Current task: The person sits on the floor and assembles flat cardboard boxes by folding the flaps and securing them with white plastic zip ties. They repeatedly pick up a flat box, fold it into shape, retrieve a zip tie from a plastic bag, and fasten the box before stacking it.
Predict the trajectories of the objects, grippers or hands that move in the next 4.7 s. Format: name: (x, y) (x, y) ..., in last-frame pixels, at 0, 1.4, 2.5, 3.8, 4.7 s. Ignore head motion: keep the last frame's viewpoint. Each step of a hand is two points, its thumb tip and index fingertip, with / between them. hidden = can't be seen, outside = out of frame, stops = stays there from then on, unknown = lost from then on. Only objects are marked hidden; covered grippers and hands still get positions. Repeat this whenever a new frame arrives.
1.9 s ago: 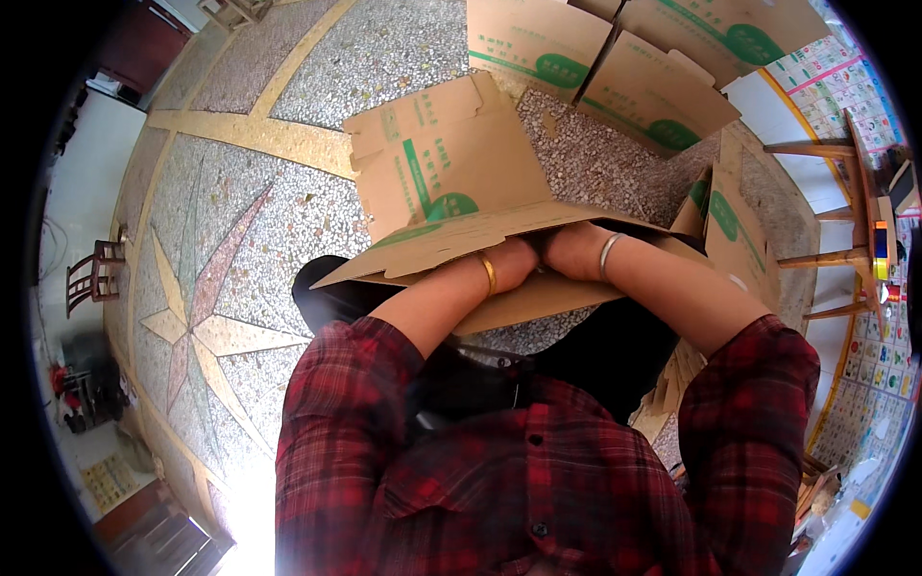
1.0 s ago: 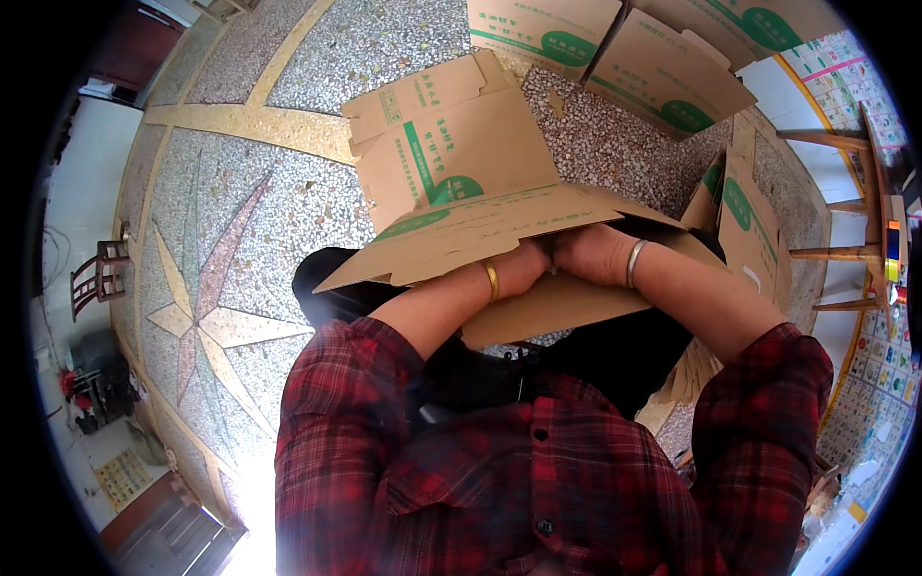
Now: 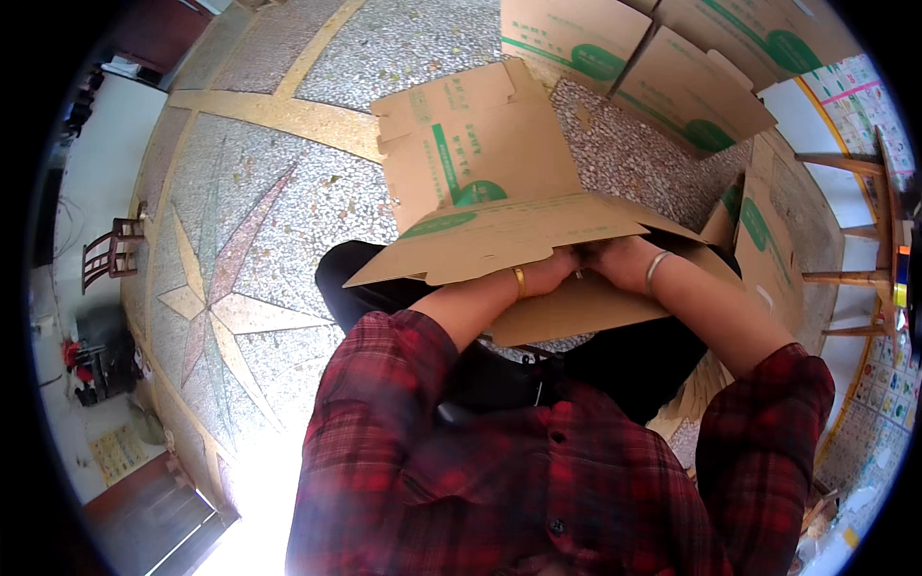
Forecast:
brown cardboard box with green print: (526, 252) (551, 236) (770, 105) (774, 261) (774, 261)
left hand: (572, 263)/(574, 256) (563, 268)/(571, 254) (460, 272)/(475, 256) (440, 198)/(455, 196) (439, 198)/(450, 200)
right hand: (584, 262)/(576, 254) (657, 279)/(654, 240) (895, 247)/(885, 240) (755, 205)/(746, 215) (575, 211)/(573, 226)

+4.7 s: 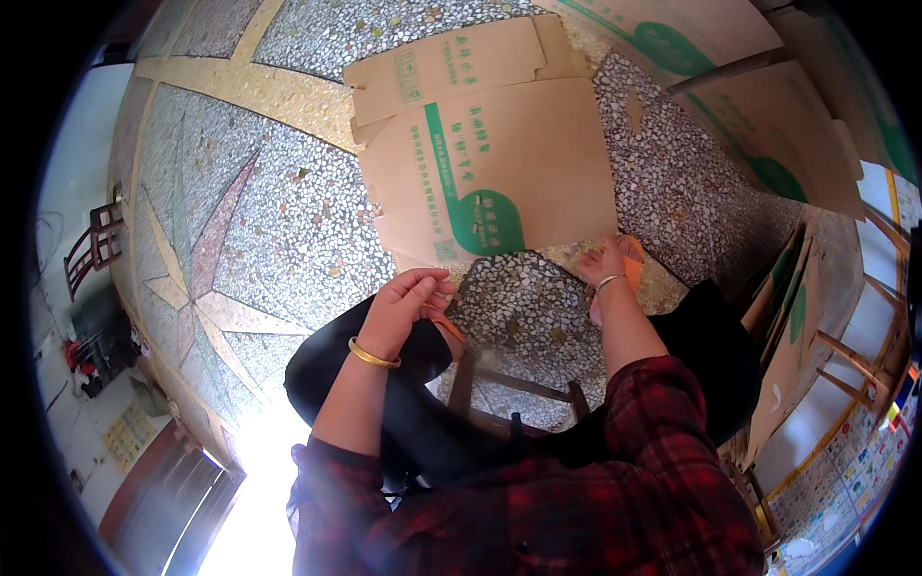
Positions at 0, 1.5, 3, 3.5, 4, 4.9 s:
brown cardboard box with green print: (483, 151) (495, 120) (487, 277) (397, 227) (418, 332) (606, 491)
left hand: (429, 280)/(444, 274) (438, 283)/(455, 271) (394, 325)/(416, 289) (361, 395)/(362, 346) (313, 506)/(312, 446) (256, 547)/(194, 528)
right hand: (602, 232)/(595, 243) (664, 195)/(661, 174) (545, 437)/(528, 435) (519, 460)/(504, 443) (586, 492)/(579, 505) (848, 503)/(871, 465)

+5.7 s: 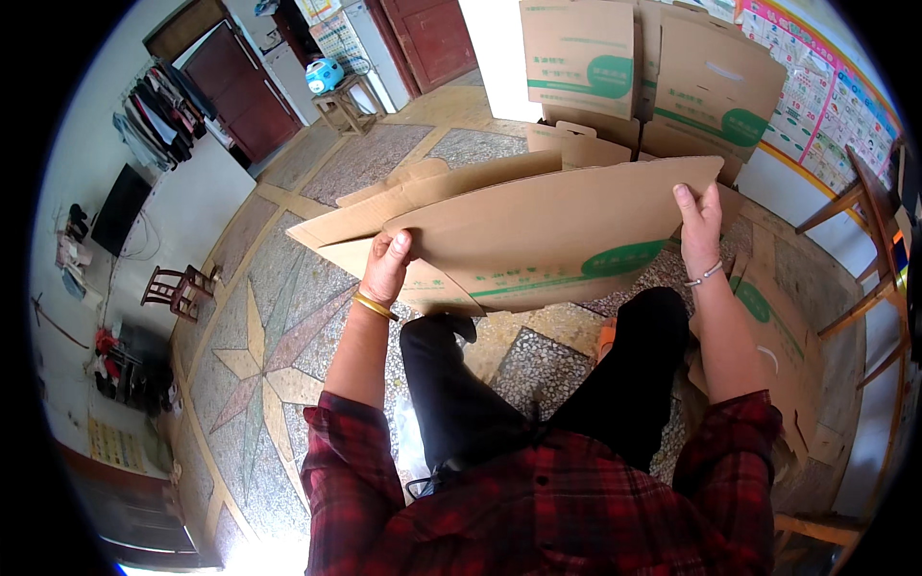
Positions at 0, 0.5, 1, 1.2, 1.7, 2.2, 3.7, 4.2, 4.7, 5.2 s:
brown cardboard box with green print: (526, 230) (573, 276) (547, 253) (550, 246) (541, 243) (522, 255) (517, 260) (548, 286) (558, 290) (564, 291)
clear plastic bag: (409, 439) (409, 439) (409, 439) (409, 439) (409, 439) (409, 439) (409, 439) (409, 439) (441, 442) (449, 444)
left hand: (398, 233)/(421, 221) (474, 268)/(501, 281) (512, 242)/(512, 250) (509, 238)/(512, 244) (517, 251)/(518, 258) (510, 259)/(517, 267) (558, 277)/(558, 281) (381, 360)/(395, 359) (442, 457)/(449, 462) (441, 448)/(434, 449)
right hand: (681, 187)/(684, 169) (647, 203)/(643, 210) (614, 205)/(623, 189) (586, 263)/(581, 247) (565, 276)/(564, 252) (548, 293)/(547, 273) (571, 250)/(545, 237) (603, 246)/(591, 242) (604, 246)/(590, 242) (606, 244)/(598, 239)

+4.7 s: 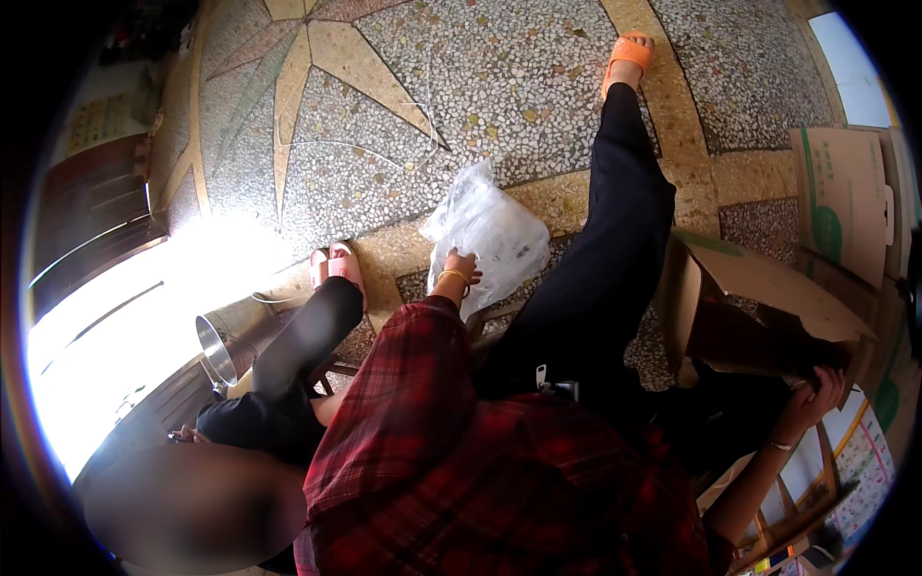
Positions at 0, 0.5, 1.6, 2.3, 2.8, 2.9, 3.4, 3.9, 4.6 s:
left hand: (474, 248)/(474, 251) (477, 228)/(467, 219) (514, 243)/(509, 237) (530, 266)/(535, 255) (533, 273)/(532, 265) (528, 268)/(527, 260) (521, 255)/(524, 247) (526, 238)/(533, 233) (523, 232)/(522, 224)

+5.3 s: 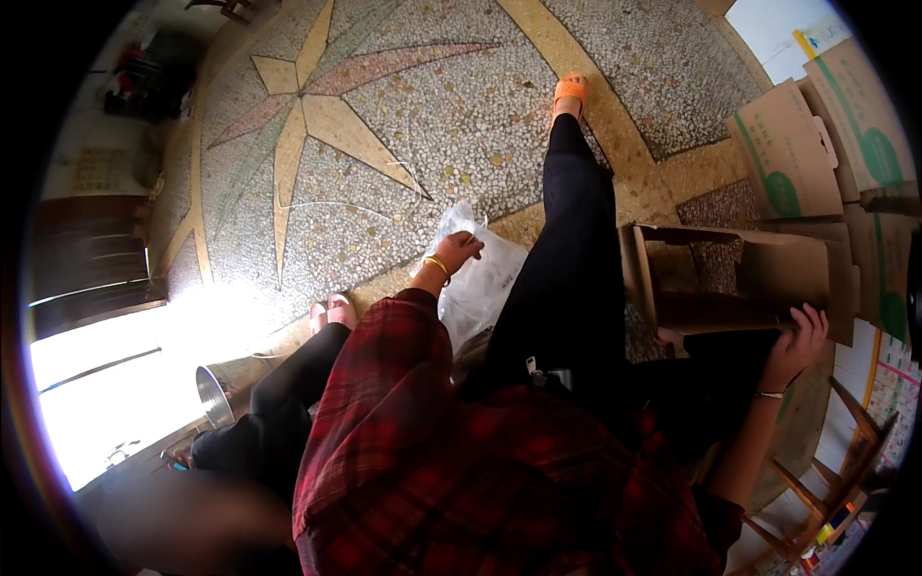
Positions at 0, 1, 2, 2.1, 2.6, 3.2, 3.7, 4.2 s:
brown cardboard box with green print: (735, 285) (744, 301) (767, 305) (779, 318) (781, 289) (781, 287) (782, 282) (759, 271)
white plastic handle strip: hidden (496, 167) (734, 239) (781, 277) (791, 340) (783, 358) (733, 390) (761, 347)
white slotted plastic plate: hidden hidden (705, 265) (755, 301) (772, 333) (765, 329) (763, 320) (724, 259)
left hand: (484, 243)/(479, 249) (498, 196)/(502, 208) (731, 250)/(723, 255) (779, 291)/(769, 298) (768, 336)/(771, 326) (751, 336)/(769, 329) (763, 340)/(764, 314) (723, 281)/(731, 263)
right hand: (798, 333)/(797, 310) (790, 360)/(793, 342) (789, 358)/(793, 347) (788, 356)/(793, 348) (786, 345)/(791, 341) (806, 381)/(805, 355) (779, 364)/(774, 340) (764, 354)/(753, 346)

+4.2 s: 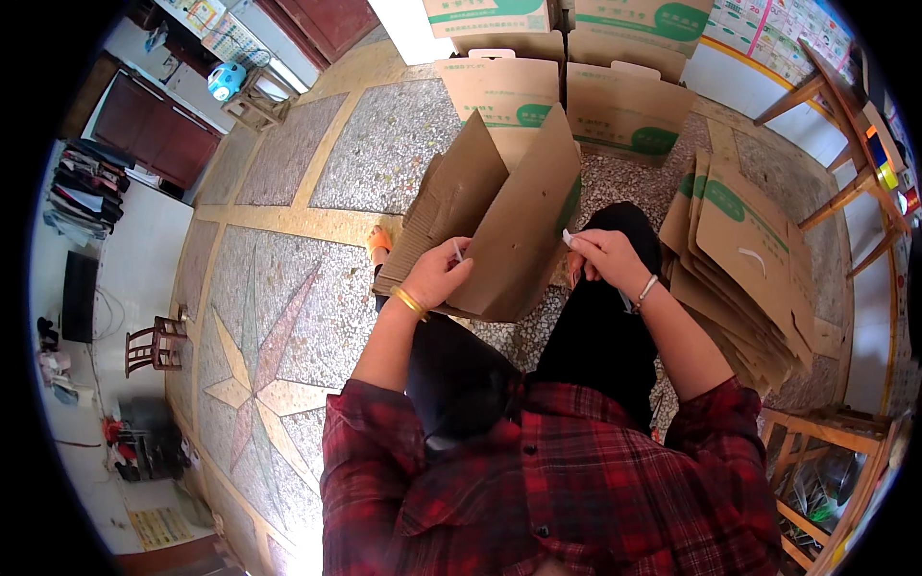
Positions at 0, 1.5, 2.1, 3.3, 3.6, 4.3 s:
brown cardboard box with green print: (497, 216) (501, 239) (515, 237) (496, 253) stops
white slotted plastic plate: (458, 252) (499, 329) (511, 310) (544, 236) (543, 238) hidden
left hand: (471, 263)/(473, 243) (502, 336)/(526, 291) (519, 322)/(536, 293) (538, 245)/(544, 237) (536, 247)/(542, 239) (548, 264)/(551, 262)
right hand: (576, 240)/(568, 248) (585, 250)/(588, 248) (581, 243)/(584, 243) (576, 258)/(577, 256) (574, 258)/(577, 256) (566, 267)/(571, 270)

